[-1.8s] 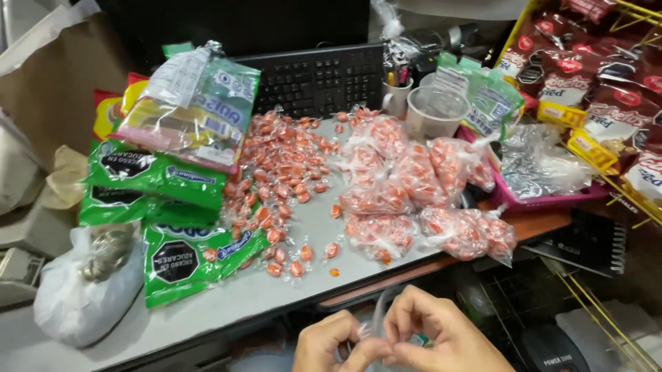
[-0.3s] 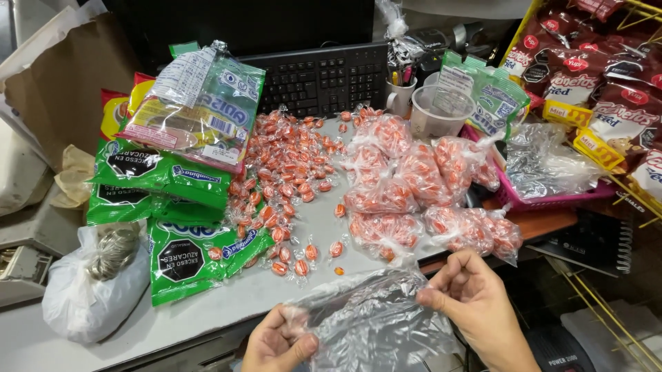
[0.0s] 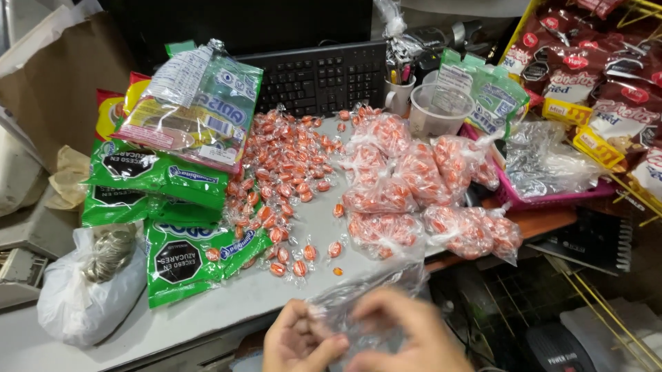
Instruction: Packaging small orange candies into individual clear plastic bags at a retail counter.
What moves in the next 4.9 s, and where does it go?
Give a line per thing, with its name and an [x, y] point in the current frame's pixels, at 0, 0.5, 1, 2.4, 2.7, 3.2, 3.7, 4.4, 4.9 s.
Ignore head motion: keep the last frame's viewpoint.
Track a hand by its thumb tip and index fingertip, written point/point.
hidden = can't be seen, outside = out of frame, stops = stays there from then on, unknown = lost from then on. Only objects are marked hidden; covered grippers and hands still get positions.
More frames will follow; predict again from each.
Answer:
clear plastic bag being filled: [367, 310] [301, 201] [309, 164] [307, 167] [308, 169] [309, 171] [300, 173] [298, 167] [297, 176]
wrapped orange candy: [335, 249] [335, 249] [335, 249] [335, 249] [335, 249] [310, 250] hidden hidden hidden
left hand: [348, 340]/[322, 321] [256, 197]/[281, 201] [283, 163]/[305, 146] [289, 172]/[297, 139] [289, 170]/[296, 136] [289, 174]/[303, 138] [298, 175]/[308, 143] [279, 172]/[288, 139] [290, 165]/[291, 132]
right hand: [354, 364]/[356, 317] [337, 235]/[328, 216] [318, 164]/[318, 152] [309, 233]/[286, 223] [320, 225]/[306, 216] [307, 255]/[302, 245] [310, 160]/[315, 163] [317, 221]/[287, 221] [298, 162]/[290, 147]

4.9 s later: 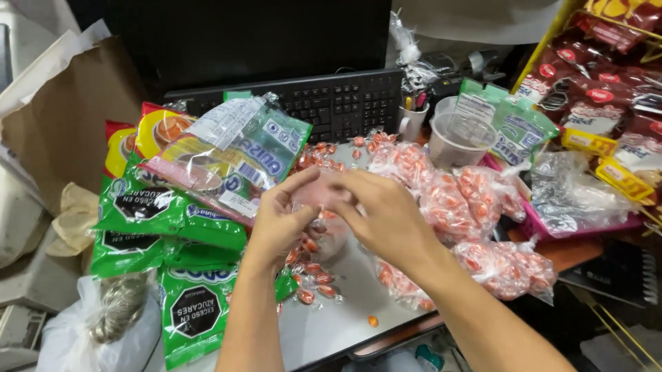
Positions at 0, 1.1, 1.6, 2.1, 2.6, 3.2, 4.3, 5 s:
clear plastic bag being filled: [325, 217] [337, 211] [341, 225] [338, 216] [328, 217] [333, 210] [345, 246] [340, 239]
left hand: [319, 206]/[318, 169] [322, 214]/[326, 170] [342, 219]/[343, 179] [324, 213]/[328, 177] [330, 210]/[331, 173] [321, 206]/[321, 169] [337, 239]/[342, 202] [328, 220]/[331, 188]
right hand: [331, 206]/[322, 189] [333, 291]/[323, 283] [349, 201]/[341, 192] [345, 291]/[311, 275] [323, 217]/[317, 201] [336, 260]/[312, 256] [338, 186]/[336, 179] [345, 175]/[337, 155]

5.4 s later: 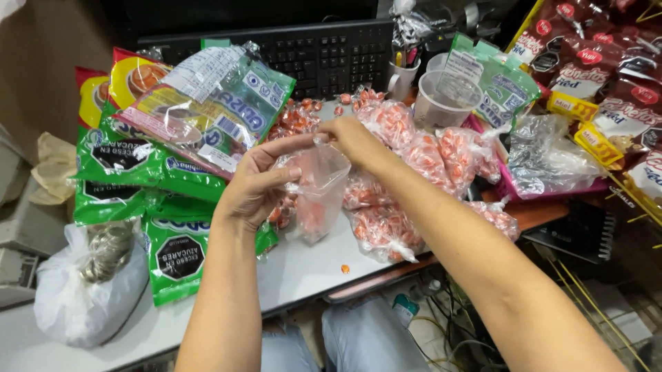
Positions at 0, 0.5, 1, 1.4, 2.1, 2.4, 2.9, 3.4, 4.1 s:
clear plastic bag being filled: [317, 190] [314, 183] stops
left hand: [305, 173]/[312, 138] [305, 164]/[304, 133] [303, 161]/[297, 131] [304, 163]/[300, 128] [303, 161]/[299, 127] [304, 163]/[301, 126] [303, 164]/[298, 129] [305, 168]/[298, 131] [303, 168]/[298, 136]
right hand: [322, 159]/[315, 150] [310, 126]/[307, 109] [342, 155]/[334, 146] [318, 126]/[315, 115] [344, 139]/[342, 129] [313, 126]/[300, 108] [344, 128]/[334, 122] [340, 142]/[327, 134] [340, 167]/[347, 156]

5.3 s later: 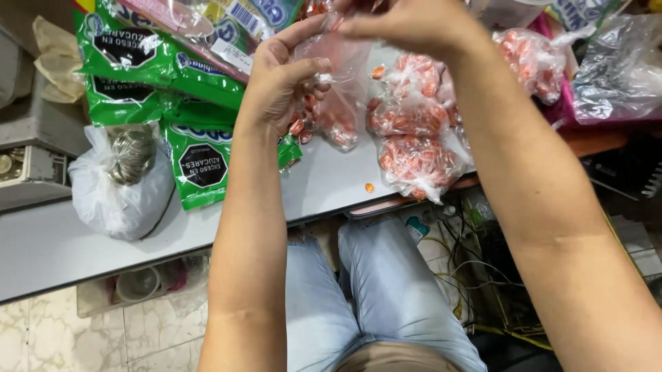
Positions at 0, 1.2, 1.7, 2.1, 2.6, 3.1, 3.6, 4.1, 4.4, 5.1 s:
left hand: [334, 68]/[327, 20] [327, 56]/[320, 6] [331, 54]/[324, 8] [329, 54]/[324, 8] [331, 52]/[324, 9] [326, 55]/[322, 14] [325, 62]/[322, 15] [326, 60]/[323, 12] [326, 59]/[322, 13] [323, 59]/[320, 16]
right hand: [332, 33]/[331, 15] [341, 77]/[338, 65] [334, 8]/outside [372, 44]/[361, 32] [337, 10]/outside [365, 58]/[363, 52] [342, 5]/outside [366, 36]/[368, 24] [329, 0]/outside [364, 3]/outside

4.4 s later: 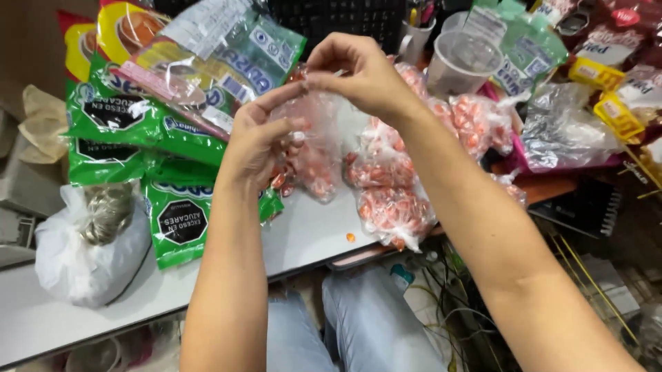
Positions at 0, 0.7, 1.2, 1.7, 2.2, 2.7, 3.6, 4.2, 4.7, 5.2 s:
right hand: [308, 78]/[314, 64] [339, 78]/[326, 67] [319, 62]/[315, 32] [346, 52]/[356, 34] [327, 81]/[337, 74] [349, 75]/[361, 72] [406, 82]/[406, 76] [392, 67]/[397, 65] [415, 95]/[410, 84] [412, 89]/[403, 78]

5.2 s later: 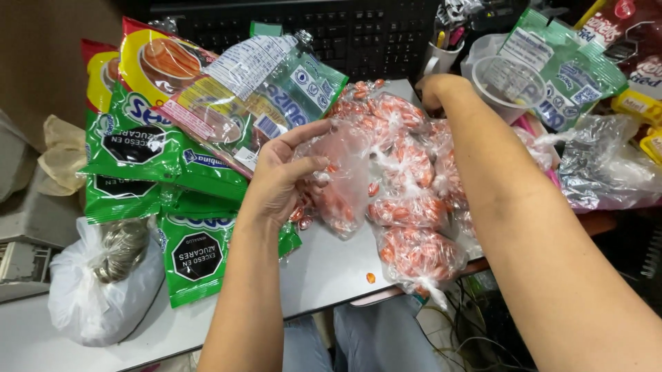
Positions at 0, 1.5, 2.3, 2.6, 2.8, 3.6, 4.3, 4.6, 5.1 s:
empty printed Anis candy package: [259, 100] [259, 100] [228, 101] [142, 58] [221, 90] stops
tied bag of orange candies: [395, 114] [395, 114] [395, 114] [395, 114] [395, 114] [399, 111] [401, 130] [426, 84] [494, 155]
left hand: [329, 162]/[327, 127] [334, 163]/[332, 124] [332, 168]/[331, 126] [326, 162]/[324, 125] [323, 166]/[325, 134] [326, 169]/[329, 134] [322, 165]/[325, 129] [325, 165]/[327, 127] [333, 159]/[335, 106]
right hand: [433, 108]/[424, 95] [434, 100]/[434, 85] [295, 66]/[282, 41] [328, 47]/[315, 28] [357, 40]/[346, 24] [378, 101]/[395, 95] [373, 140]/[374, 115] [436, 86]/[430, 76] [406, 231]/[387, 205]

